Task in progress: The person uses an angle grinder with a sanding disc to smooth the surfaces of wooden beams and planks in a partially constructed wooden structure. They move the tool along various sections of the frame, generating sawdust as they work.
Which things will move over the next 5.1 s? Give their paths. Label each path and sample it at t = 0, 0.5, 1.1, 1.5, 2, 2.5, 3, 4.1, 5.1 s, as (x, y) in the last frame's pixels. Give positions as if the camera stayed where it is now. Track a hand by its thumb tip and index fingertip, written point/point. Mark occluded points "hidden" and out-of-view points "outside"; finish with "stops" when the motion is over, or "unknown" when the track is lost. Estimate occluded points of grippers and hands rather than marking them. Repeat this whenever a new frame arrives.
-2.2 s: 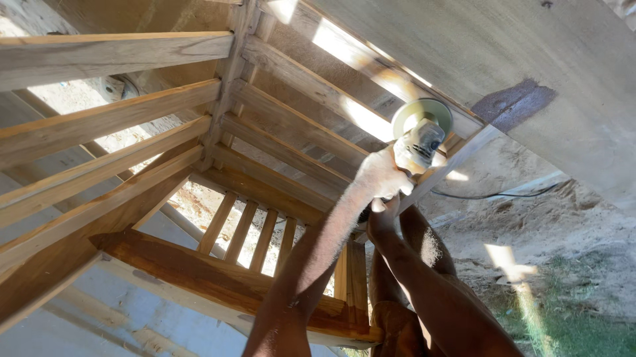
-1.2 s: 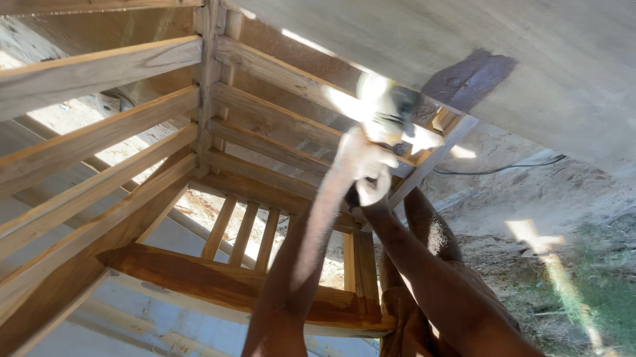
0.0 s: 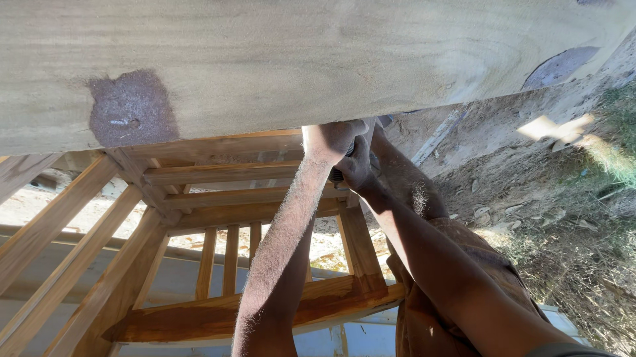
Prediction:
angle grinder with sanding disc: (352, 147) (353, 147) (353, 144) (350, 148) (296, 122) (246, 137) (320, 101) (220, 102) (283, 203)
left hand: (364, 126)/(353, 106) (366, 126)/(351, 101) (369, 126)/(357, 104) (361, 132)/(352, 115) (318, 130)/(311, 120) (263, 124)/(257, 118) (336, 133)/(321, 105) (257, 113)/(247, 102) (316, 195)/(311, 188)
right hand: (322, 149)/(318, 129) (314, 146)/(326, 110) (316, 145)/(326, 108) (313, 148)/(318, 121) (262, 151)/(268, 124) (241, 161)/(239, 115) (278, 149)/(281, 117) (245, 153)/(240, 123) (337, 232)/(319, 206)

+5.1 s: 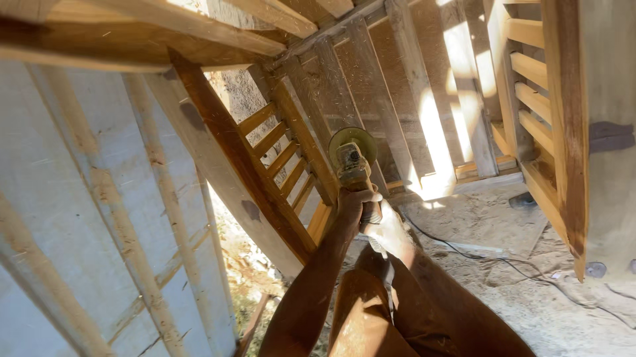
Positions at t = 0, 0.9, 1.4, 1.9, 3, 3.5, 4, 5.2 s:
angle grinder with sanding disc: (355, 174) (291, 89) (316, 77) (388, 46) (385, 153) (393, 284) outside outside
slatted wooden armchair: (373, 89) (373, 89) (373, 89) (373, 89) (373, 89) (373, 89) (355, 115) (303, 323)
left hand: (379, 196)/(377, 189) (309, 81)/(308, 87) (337, 75)/(333, 79) (414, 44)/(409, 48) (407, 182)/(409, 168) (411, 339)/(396, 295) (272, 257)/(280, 248) (385, 341)/(384, 331)
right hand: (364, 225)/(369, 201) (302, 110)/(307, 114) (333, 103)/(336, 108) (407, 83)/(404, 91) (387, 228)/(383, 205) (378, 337)/(383, 321) outside outside

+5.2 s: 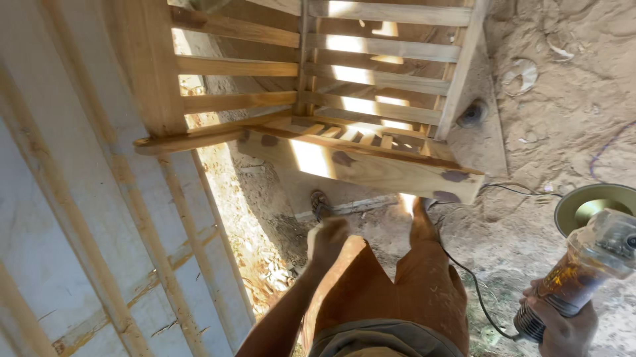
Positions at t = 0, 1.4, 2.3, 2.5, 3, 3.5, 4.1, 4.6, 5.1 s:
angle grinder with sanding disc: (586, 263) (254, 230) (276, 226) (286, 226) (270, 226) (273, 225) (283, 222) stops
left hand: (341, 224)/(340, 218) (259, 238)/(266, 232) (284, 236)/(287, 231) (292, 242)/(294, 236) (278, 234)/(283, 230) (279, 231)/(284, 225) (290, 231)/(294, 225) (288, 232)/(293, 227) (287, 232)/(291, 230)
right hand: (533, 299)/(547, 286) (265, 267)/(273, 232) (286, 263)/(290, 238) (296, 267)/(300, 241) (282, 261)/(285, 234) (287, 258)/(290, 231) (297, 259)/(302, 238) stops

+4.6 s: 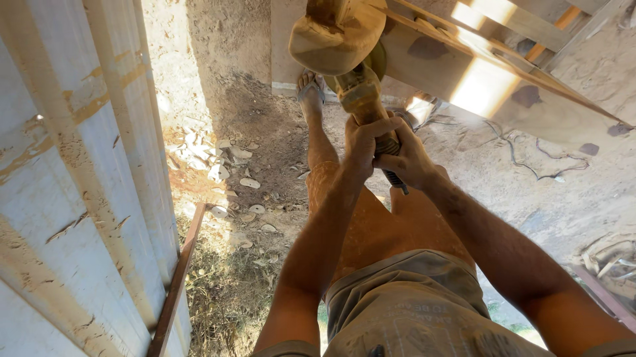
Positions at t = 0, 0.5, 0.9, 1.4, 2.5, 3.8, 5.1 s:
angle grinder with sanding disc: (364, 101) (357, 103) (410, 123) (415, 128) (397, 102) (428, 95) (412, 109)
left hand: (394, 122)/(388, 113) (387, 119)/(383, 117) (425, 151)/(416, 142) (428, 157)/(421, 150) (422, 131)/(414, 125) (455, 125)/(446, 120) (427, 144)/(425, 131)
right hand: (376, 161)/(381, 127) (371, 160)/(379, 125) (391, 177)/(397, 152) (392, 180)/(402, 158) (390, 166)/(399, 138) (419, 164)/(425, 131) (409, 158)/(408, 145)

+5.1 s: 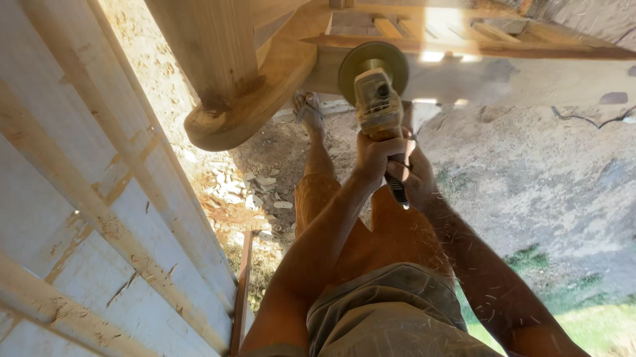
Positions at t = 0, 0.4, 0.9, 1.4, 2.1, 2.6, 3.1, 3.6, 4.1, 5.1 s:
angle grinder with sanding disc: (381, 114) (365, 121) (374, 129) (389, 127) (524, 131) (525, 127) (621, 147) (574, 117) (556, 110) (579, 106)
left hand: (403, 146)/(400, 133) (396, 150)/(393, 141) (398, 159)/(395, 146) (398, 153)/(398, 154) (535, 168)/(524, 143) (536, 162)/(529, 152) outside/(598, 151) (587, 156)/(575, 143) (560, 154)/(554, 136) (591, 144)/(582, 125)
right hand: (392, 163)/(391, 148) (381, 170)/(380, 149) (381, 180)/(380, 162) (381, 180)/(386, 152) (495, 171)/(479, 157) (514, 171)/(493, 154) (635, 170)/(593, 175) (546, 170)/(545, 148) (533, 163)/(533, 142) (550, 161)/(546, 138)

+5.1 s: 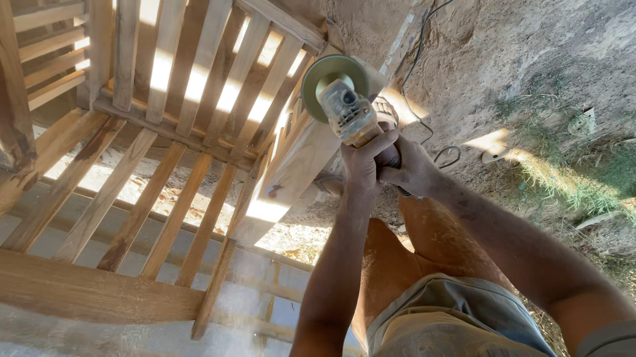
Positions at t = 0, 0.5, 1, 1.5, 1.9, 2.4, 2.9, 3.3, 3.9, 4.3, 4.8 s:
angle grinder with sanding disc: (354, 121) (335, 141) (349, 139) (343, 157) (371, 133) (338, 176) (365, 147) (351, 165) (330, 175) (340, 154) (316, 185)
left hand: (390, 138)/(377, 123) (374, 160)/(358, 142) (385, 158)/(376, 141) (381, 175)/(370, 165) (406, 158)/(396, 143) (377, 187)/(365, 172) (403, 168)/(391, 152) (387, 186)/(373, 167) (365, 188)/(361, 172) (370, 174)/(358, 158) (342, 206)/(333, 189)
right hand: (379, 176)/(378, 145) (365, 191)/(360, 156) (377, 190)/(376, 151) (373, 203)/(367, 161) (392, 186)/(386, 152) (370, 215)/(364, 176) (388, 195)/(384, 159) (375, 210)/(370, 173) (370, 218)/(367, 179) (366, 202)/(369, 190) (340, 228)/(336, 198)

